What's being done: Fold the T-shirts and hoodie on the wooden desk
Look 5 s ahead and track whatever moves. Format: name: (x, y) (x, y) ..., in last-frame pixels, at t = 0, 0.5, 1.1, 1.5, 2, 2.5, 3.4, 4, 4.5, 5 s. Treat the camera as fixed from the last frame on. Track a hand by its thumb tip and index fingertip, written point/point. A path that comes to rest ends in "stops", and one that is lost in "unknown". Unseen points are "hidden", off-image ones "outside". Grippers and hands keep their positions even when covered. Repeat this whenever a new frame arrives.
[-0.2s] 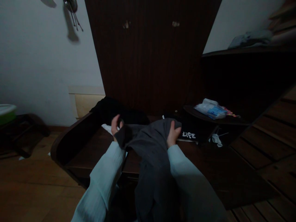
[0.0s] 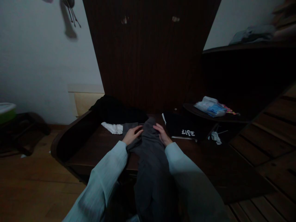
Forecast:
dark gray T-shirt: (152, 168) (149, 174) (144, 173) (136, 167) (143, 161) (147, 161) (141, 165) (137, 167) (143, 167) (140, 167)
left hand: (141, 130)/(142, 126) (143, 142)/(147, 134) (123, 150)/(128, 146) (111, 130)/(112, 130) (118, 132)/(120, 132) (123, 158)/(123, 153) (127, 146)/(128, 141) (132, 148)/(129, 142) unknown
right hand: (153, 126)/(151, 124) (150, 138)/(145, 135) (169, 160)/(165, 151) (178, 159)/(167, 149) (167, 123)/(166, 118) (172, 162)/(169, 159) (160, 147)/(159, 140) (152, 168)/(149, 153) (188, 148)/(189, 144) (185, 156)/(184, 153)

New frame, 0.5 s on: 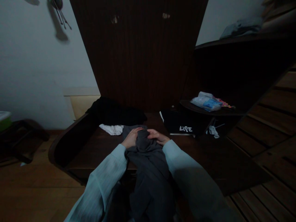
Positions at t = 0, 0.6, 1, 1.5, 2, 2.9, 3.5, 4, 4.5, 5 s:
dark gray T-shirt: (149, 171) (143, 171) (135, 166) (142, 160) (146, 160) (141, 163) (137, 166) (143, 165) (140, 166) (150, 160)
left hand: (142, 140)/(146, 132) (122, 150)/(127, 146) (109, 131)/(109, 131) (116, 133)/(118, 133) (123, 158)/(122, 153) (126, 146)/(127, 141) (131, 148)/(128, 142) unknown
right hand: (147, 136)/(143, 133) (168, 157)/(163, 148) (175, 155)/(165, 146) (164, 121)/(163, 116) (171, 159)/(168, 156) (158, 145)/(157, 138) (152, 165)/(148, 151) (186, 144)/(187, 139) (184, 151)/(182, 148) (200, 119)/(198, 119)

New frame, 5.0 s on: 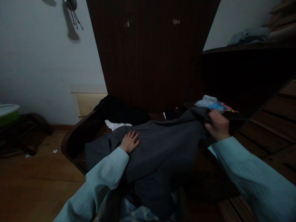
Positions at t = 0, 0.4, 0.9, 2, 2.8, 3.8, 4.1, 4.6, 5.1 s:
dark gray T-shirt: (154, 157) (157, 157) (154, 158) (153, 164) (151, 161) stops
left hand: (140, 140)/(139, 133) (144, 137)/(142, 131) (140, 139)/(141, 133) (110, 144)/(112, 140) (99, 119)/(103, 119) (114, 135)/(111, 134) (111, 132)/(106, 133) stops
right hand: (204, 121)/(202, 121) (196, 123)/(198, 119) (139, 137)/(137, 132) (139, 140)/(140, 133) (139, 132)/(141, 127) (138, 133)/(138, 133) (137, 133)/(139, 135) (138, 131)/(140, 132) (141, 129)/(142, 129)

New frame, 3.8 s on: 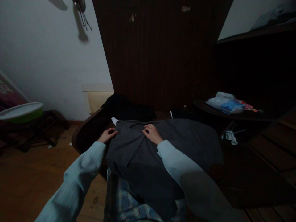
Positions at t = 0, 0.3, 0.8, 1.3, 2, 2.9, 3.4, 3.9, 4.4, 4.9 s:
left hand: (118, 132)/(116, 132) (116, 130)/(112, 130) (114, 130)/(111, 128) (114, 129)/(111, 129) (115, 130)/(111, 127) (115, 128)/(111, 127) (113, 139)/(107, 128) (114, 134)/(110, 126) (109, 155)/(110, 150) (108, 136)/(105, 138)
right hand: (142, 131)/(143, 132) (141, 132)/(143, 134) (142, 130)/(145, 131) (145, 128)/(147, 128) (143, 132)/(141, 131) (144, 130)/(143, 132) (145, 137)/(144, 132) (140, 139)/(134, 134) (137, 139)/(134, 135) (141, 133)/(138, 129)

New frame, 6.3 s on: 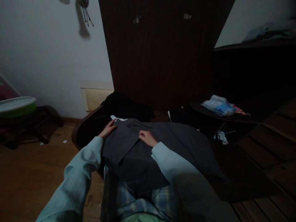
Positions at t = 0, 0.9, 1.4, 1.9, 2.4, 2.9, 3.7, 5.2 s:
dark gray T-shirt: (151, 157) (149, 154) (148, 155) (147, 155) (150, 151) (150, 152) (144, 153) (142, 151)
left hand: (118, 125)/(116, 119) (115, 126)/(114, 120) (115, 125)/(114, 123) (123, 123)/(123, 119) (147, 138)/(146, 131) (144, 140)/(140, 130) (142, 140)/(139, 131) (141, 131)/(133, 125)
right hand: (140, 136)/(140, 138) (140, 135)/(138, 138) (139, 132)/(140, 133) (133, 139)/(134, 135) (189, 136)/(189, 130) (190, 141)/(192, 134) (170, 117)/(167, 116) (160, 124)/(163, 123)

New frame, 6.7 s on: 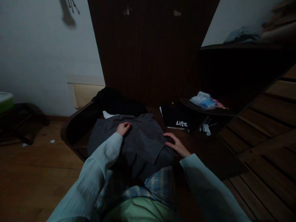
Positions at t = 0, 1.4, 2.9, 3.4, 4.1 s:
left hand: (130, 124)/(132, 125) (131, 130)/(131, 124) (117, 119)/(118, 118) (113, 115)/(111, 113) (124, 120)/(120, 112)
right hand: (164, 143)/(162, 136) (157, 125)/(152, 123) (153, 117)/(153, 114) (153, 116)/(154, 114) (143, 120)/(147, 113)

